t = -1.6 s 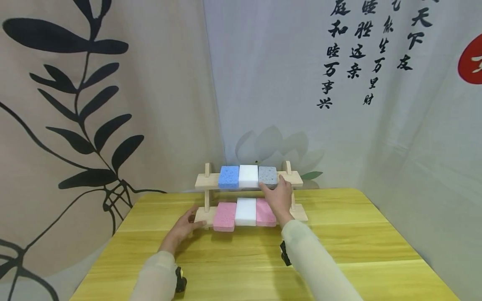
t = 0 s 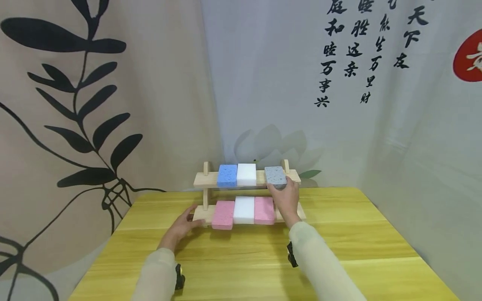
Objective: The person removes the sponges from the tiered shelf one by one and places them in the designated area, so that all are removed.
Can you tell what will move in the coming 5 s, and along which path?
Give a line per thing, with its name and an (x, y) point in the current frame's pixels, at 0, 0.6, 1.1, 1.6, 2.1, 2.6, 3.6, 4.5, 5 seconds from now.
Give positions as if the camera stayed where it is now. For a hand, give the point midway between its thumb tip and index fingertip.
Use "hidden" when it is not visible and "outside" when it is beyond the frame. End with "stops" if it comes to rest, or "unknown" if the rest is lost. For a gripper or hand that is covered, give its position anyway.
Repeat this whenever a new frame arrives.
gray sponge: (276, 176) (298, 172) (314, 172) (322, 181) (322, 190) (322, 201) (318, 209) stops
right hand: (273, 180) (295, 177) (312, 177) (321, 185) (321, 195) (321, 205) (318, 215) (319, 203) (312, 186)

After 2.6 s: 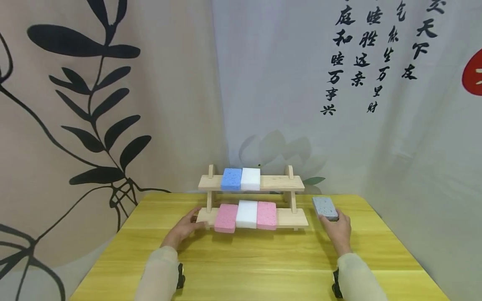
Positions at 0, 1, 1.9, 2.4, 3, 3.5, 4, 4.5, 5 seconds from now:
gray sponge: (325, 208) (321, 217) stops
right hand: (324, 212) (321, 222) (322, 211) (316, 193) (295, 179) (272, 174) (255, 175) (248, 178) (245, 180)

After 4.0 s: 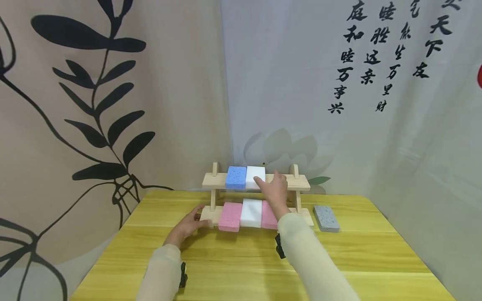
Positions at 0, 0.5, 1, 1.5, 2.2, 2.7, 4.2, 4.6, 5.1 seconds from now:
white sponge: (255, 176) (256, 175) (256, 175) (255, 176) (265, 175) (273, 173) (340, 177) (347, 191) (351, 204)
right hand: (261, 173) (253, 176) (250, 178) (252, 178) (261, 179) (271, 176) (336, 180) (344, 193) (348, 207)

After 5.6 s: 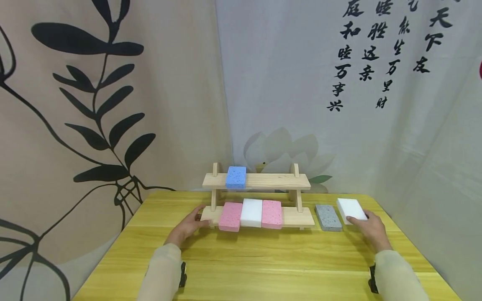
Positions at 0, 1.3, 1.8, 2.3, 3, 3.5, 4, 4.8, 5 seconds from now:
right hand: (351, 214) (353, 213) (346, 198) (334, 181) (314, 169) (299, 165) (279, 166) (243, 176) (239, 177)

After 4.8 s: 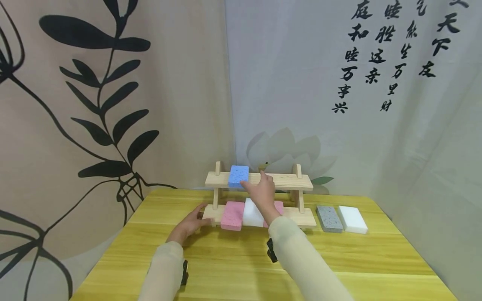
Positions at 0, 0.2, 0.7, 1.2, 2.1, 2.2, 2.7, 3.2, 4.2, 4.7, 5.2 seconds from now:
blue sponge: (239, 176) (239, 176) (239, 176) (238, 175) (245, 177) (246, 176) (259, 178) (278, 181) (334, 174) (354, 186) (373, 204)
right hand: (247, 175) (243, 177) (238, 179) (234, 180) (241, 182) (243, 181) (258, 182) (278, 186) (334, 180) (354, 191) (372, 208)

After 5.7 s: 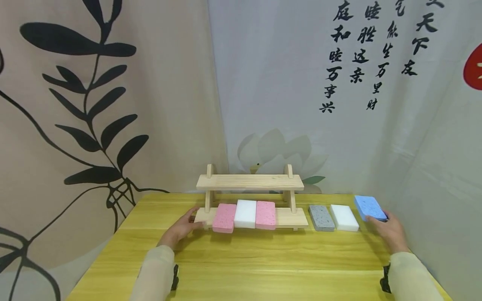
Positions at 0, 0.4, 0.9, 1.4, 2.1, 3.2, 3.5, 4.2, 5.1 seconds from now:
blue sponge: (371, 209) (371, 212) (368, 216) (365, 217) stops
right hand: (372, 212) (372, 214) (369, 219) (369, 218) (357, 207) (312, 205) (289, 208) (263, 219) (263, 219)

